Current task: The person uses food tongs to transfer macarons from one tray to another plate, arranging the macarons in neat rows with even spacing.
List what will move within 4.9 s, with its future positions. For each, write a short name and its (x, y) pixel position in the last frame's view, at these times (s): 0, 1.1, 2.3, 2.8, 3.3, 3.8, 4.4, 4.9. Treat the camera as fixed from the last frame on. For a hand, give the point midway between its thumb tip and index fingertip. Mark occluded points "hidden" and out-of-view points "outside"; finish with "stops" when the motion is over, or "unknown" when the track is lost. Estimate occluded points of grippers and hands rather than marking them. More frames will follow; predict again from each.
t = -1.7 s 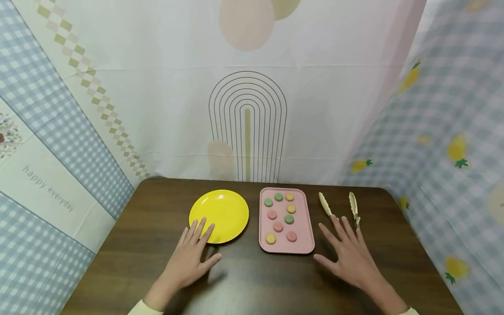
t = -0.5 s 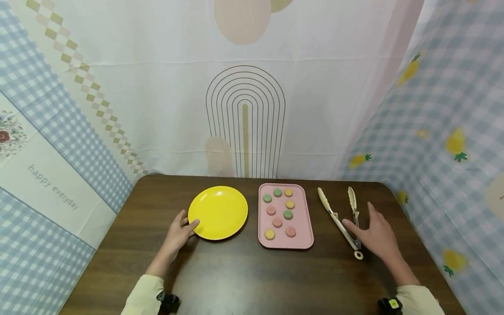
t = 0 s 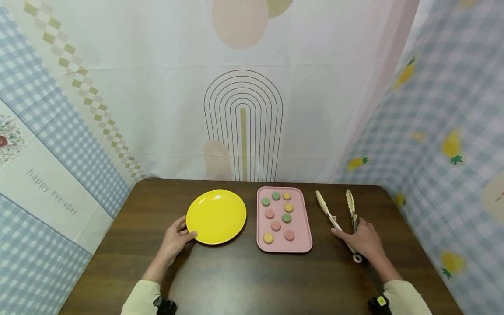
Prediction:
cream-tipped metal tongs: (344, 223) (350, 217) (338, 229) (329, 237) (326, 242) (324, 244) (317, 230) (287, 209)
pink macaron: (289, 235) (289, 235) (289, 235) (289, 235) (289, 235) (289, 235) (283, 220) (254, 201)
right hand: (349, 223) (355, 224) (346, 236) (340, 245) (336, 249) (336, 250) (328, 238) (301, 215)

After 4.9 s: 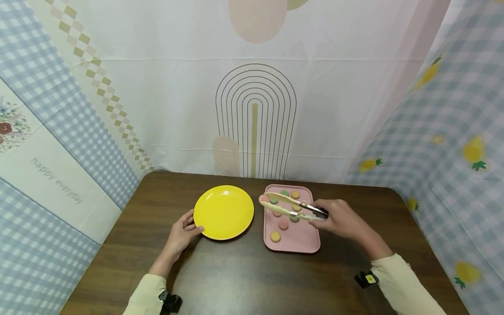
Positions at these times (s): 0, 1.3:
cream-tipped metal tongs: (298, 209) (240, 201)
pink macaron: (263, 199) (216, 196)
right hand: (310, 215) (252, 204)

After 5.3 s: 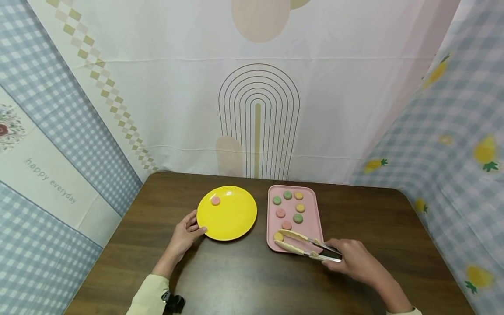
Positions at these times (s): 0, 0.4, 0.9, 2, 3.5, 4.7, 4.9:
cream-tipped metal tongs: (312, 248) (312, 244) (295, 222) (257, 201) (269, 191) (331, 216) (331, 219)
yellow macaron: (279, 236) (278, 229) (262, 209) (229, 196) stops
right hand: (324, 253) (324, 250) (308, 230) (270, 209) (282, 199) (341, 223) (341, 227)

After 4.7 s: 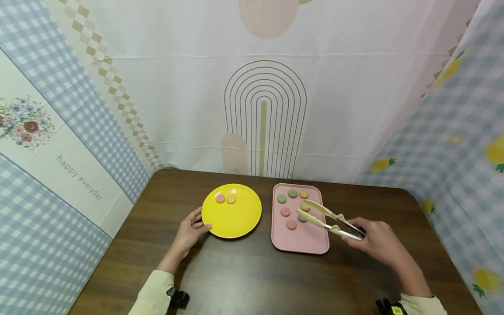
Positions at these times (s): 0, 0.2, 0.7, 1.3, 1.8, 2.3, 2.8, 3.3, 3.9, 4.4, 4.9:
cream-tipped metal tongs: (335, 223) (336, 226) (336, 232) (337, 233) (332, 226) (317, 213) (283, 203) (270, 204) (267, 204) (271, 201) (299, 205)
green macaron: (302, 218) (302, 218) (303, 216) (304, 215) (299, 207) (283, 196) (253, 193) (244, 196) stops
right hand: (346, 231) (346, 235) (346, 241) (345, 242) (342, 235) (327, 221) (296, 211) (285, 213) (281, 213) (286, 210) (309, 213)

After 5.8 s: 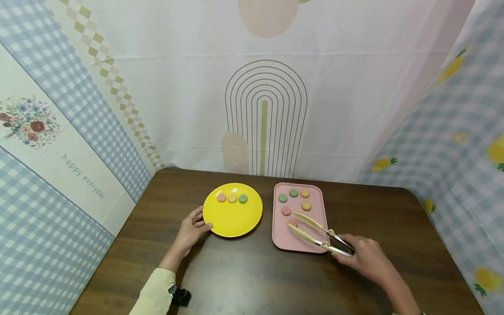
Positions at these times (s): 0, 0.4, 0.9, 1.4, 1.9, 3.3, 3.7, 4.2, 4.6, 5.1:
cream-tipped metal tongs: (325, 237) (324, 241) (324, 241) (321, 236) (298, 217) (247, 212) (249, 212) (274, 206) (305, 203) (338, 211)
pink macaron: (292, 223) (292, 223) (292, 223) (287, 216) (265, 201) (221, 207) stops
right hand: (336, 246) (336, 250) (336, 250) (332, 245) (310, 226) (260, 217) (262, 217) (287, 215) (317, 211) (348, 220)

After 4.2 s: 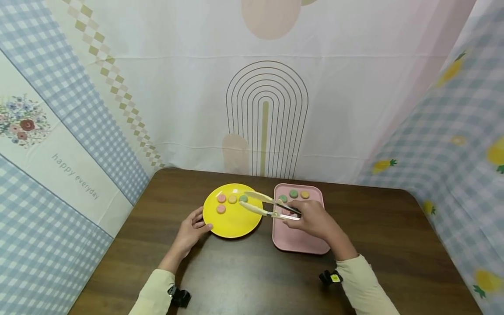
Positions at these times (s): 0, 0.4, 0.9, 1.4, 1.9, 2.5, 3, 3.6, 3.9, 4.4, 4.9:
cream-tipped metal tongs: (275, 207) (305, 205) (338, 213) (337, 218) (337, 220) (337, 221) (315, 214) (273, 209) (264, 212) (259, 215) (261, 214)
yellow macaron: (306, 207) (306, 207) (306, 207) (306, 207) (307, 206) (306, 204) (284, 198) (245, 200) (236, 205) (233, 208) (233, 209)
right hand: (287, 217) (318, 212) (348, 221) (347, 227) (347, 229) (347, 230) (326, 223) (287, 217) (277, 220) (273, 222) (275, 223)

